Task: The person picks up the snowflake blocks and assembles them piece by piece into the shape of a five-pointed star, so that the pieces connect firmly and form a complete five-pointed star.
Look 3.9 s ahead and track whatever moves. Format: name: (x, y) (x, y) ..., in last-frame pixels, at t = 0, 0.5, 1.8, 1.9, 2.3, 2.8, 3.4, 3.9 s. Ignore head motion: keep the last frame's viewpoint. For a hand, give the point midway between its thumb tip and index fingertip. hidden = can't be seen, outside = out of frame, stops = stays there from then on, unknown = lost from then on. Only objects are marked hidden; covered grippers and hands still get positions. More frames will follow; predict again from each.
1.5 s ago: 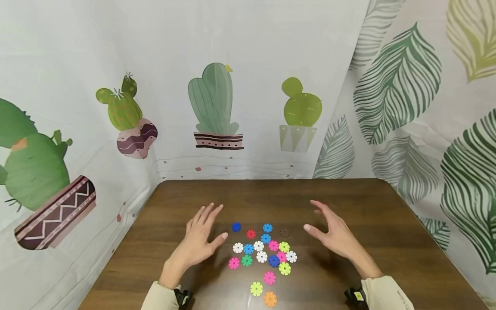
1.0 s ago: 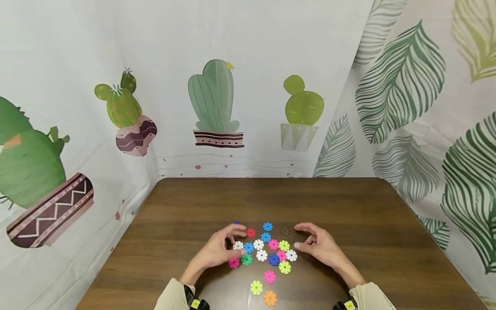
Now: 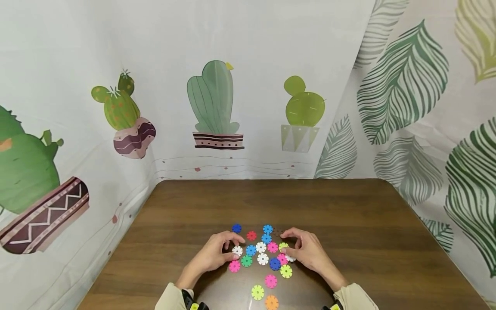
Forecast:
white snowflake block: (237, 251) (234, 250) (258, 216) (259, 217) (261, 220) (262, 220) (262, 227) (264, 227)
yellow-green snowflake block: (284, 247) (289, 248) (287, 204) (286, 205) (276, 214) (273, 214) (270, 222) (272, 223)
left hand: (243, 251) (242, 250) (261, 211) (262, 214) (263, 217) (263, 217) (265, 223) (267, 224)
right hand: (283, 245) (287, 247) (287, 203) (287, 205) (278, 217) (274, 219) (273, 223) (273, 226)

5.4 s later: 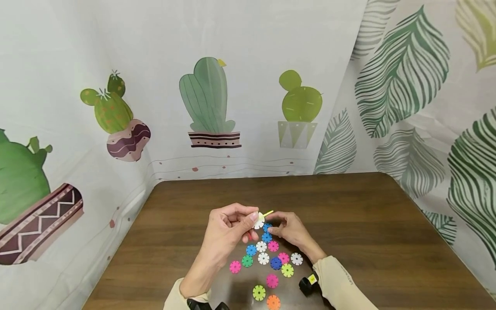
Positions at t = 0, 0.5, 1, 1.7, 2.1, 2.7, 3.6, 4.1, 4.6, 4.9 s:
white snowflake block: (258, 220) (258, 218) (255, 216) (256, 215) (254, 215) (259, 215) (267, 209) (305, 236) stops
yellow-green snowflake block: (267, 214) (267, 212) (264, 208) (262, 207) (261, 206) (265, 208) (274, 201) (310, 228) stops
light blue snowflake block: (267, 227) (270, 230) (268, 211) (268, 214) (266, 213) (267, 213) (277, 208) (298, 222) (316, 233) (316, 233)
left hand: (260, 215) (259, 214) (256, 210) (255, 211) (253, 211) (258, 213) (256, 210) (234, 225) (250, 244) (253, 252)
right hand: (267, 225) (268, 228) (271, 211) (269, 220) (267, 219) (268, 220) (278, 211) (311, 231) (297, 261) (297, 262)

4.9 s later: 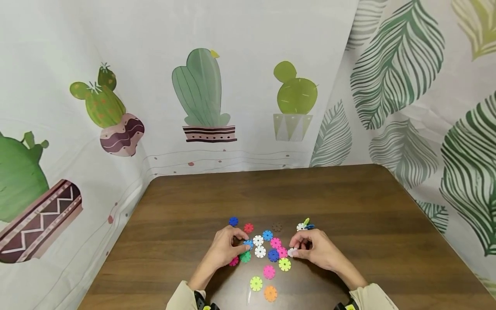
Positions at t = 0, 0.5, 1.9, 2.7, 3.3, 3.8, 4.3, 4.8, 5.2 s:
light blue snowflake block: (248, 244) (246, 228) (260, 204) (252, 195) (251, 191) (253, 192) (252, 192) (259, 195) (256, 194)
white snowflake block: (292, 252) (284, 229) (272, 199) (263, 190) (258, 181) (259, 182) (258, 181) (266, 186) (263, 184)
white snowflake block: (258, 240) (258, 240) (258, 240) (258, 240) (258, 240) (258, 236) (272, 189) (271, 193) (269, 193)
left hand: (250, 245) (250, 230) (266, 204) (255, 194) (249, 190) (250, 191) (250, 190) (257, 193) (255, 192)
right hand: (293, 253) (285, 231) (276, 205) (273, 192) (258, 237) (257, 237) (276, 191) (272, 197) (274, 196)

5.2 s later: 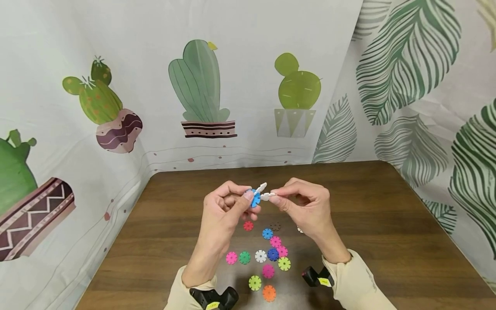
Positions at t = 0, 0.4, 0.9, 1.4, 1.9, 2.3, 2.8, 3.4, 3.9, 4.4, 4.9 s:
light blue snowflake block: (253, 198) (257, 200) (257, 197) (259, 196) (269, 195) (304, 228) (308, 240) (304, 240) stops
white snowflake block: (261, 188) (265, 190) (264, 187) (266, 186) (278, 186) (309, 221) (311, 233) stops
white snowflake block: (267, 196) (270, 198) (267, 195) (270, 193) (280, 193) (312, 226) (314, 238) stops
pink snowflake block: (232, 257) (232, 257) (232, 257) (232, 257) (232, 257) (232, 257) (232, 256) (231, 250) (228, 214) (242, 188) (244, 189)
yellow-green snowflake block: (284, 263) (284, 263) (284, 263) (284, 263) (284, 263) (284, 263) (284, 263) (287, 263) (272, 223) (263, 174) (255, 180)
left hand: (253, 194) (256, 195) (257, 194) (258, 193) (256, 191) (240, 232) (235, 258) (235, 255) (241, 215) (253, 183) (252, 177)
right hand: (273, 199) (272, 200) (269, 201) (271, 195) (284, 196) (314, 228) (315, 236) (284, 265) (272, 225) (272, 175) (264, 185)

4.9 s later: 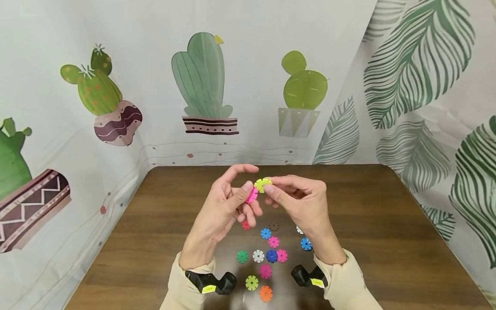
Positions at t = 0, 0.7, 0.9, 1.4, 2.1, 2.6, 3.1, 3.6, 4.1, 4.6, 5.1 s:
pink snowflake block: (251, 195) (249, 204) (247, 206) (250, 206) (255, 198) (258, 191) (261, 192) (265, 194) (262, 195) (253, 187) (254, 186)
yellow-green snowflake block: (263, 185) (261, 196) (260, 198) (263, 200) (268, 193) (271, 188) (275, 188) (278, 189) (273, 191) (264, 180) (264, 181)
left hand: (257, 179) (257, 182) (258, 182) (263, 183) (261, 188) (261, 189) (261, 187) (264, 189) (265, 189) (254, 179) (255, 179)
right hand: (268, 187) (268, 199) (266, 202) (266, 205) (272, 196) (276, 191) (277, 192) (278, 192) (275, 194) (250, 207) (246, 226)

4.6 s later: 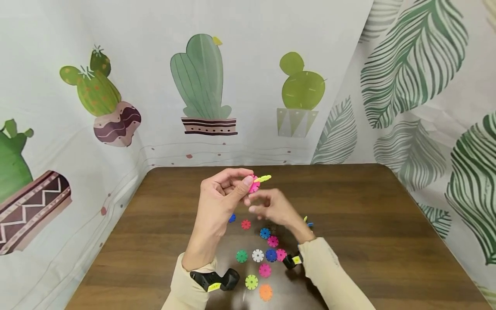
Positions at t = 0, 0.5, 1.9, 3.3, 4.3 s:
pink snowflake block: (253, 184) (254, 184) (249, 182) (252, 184) (311, 261)
yellow-green snowflake block: (263, 178) (264, 179) (259, 174) (261, 175) (318, 253)
red snowflake block: (246, 225) (247, 229) (265, 180) (261, 182) (322, 260)
left hand: (253, 178) (254, 178) (248, 175) (251, 178) (237, 226)
right hand: (249, 206) (246, 226) (269, 183) (266, 187) (325, 261)

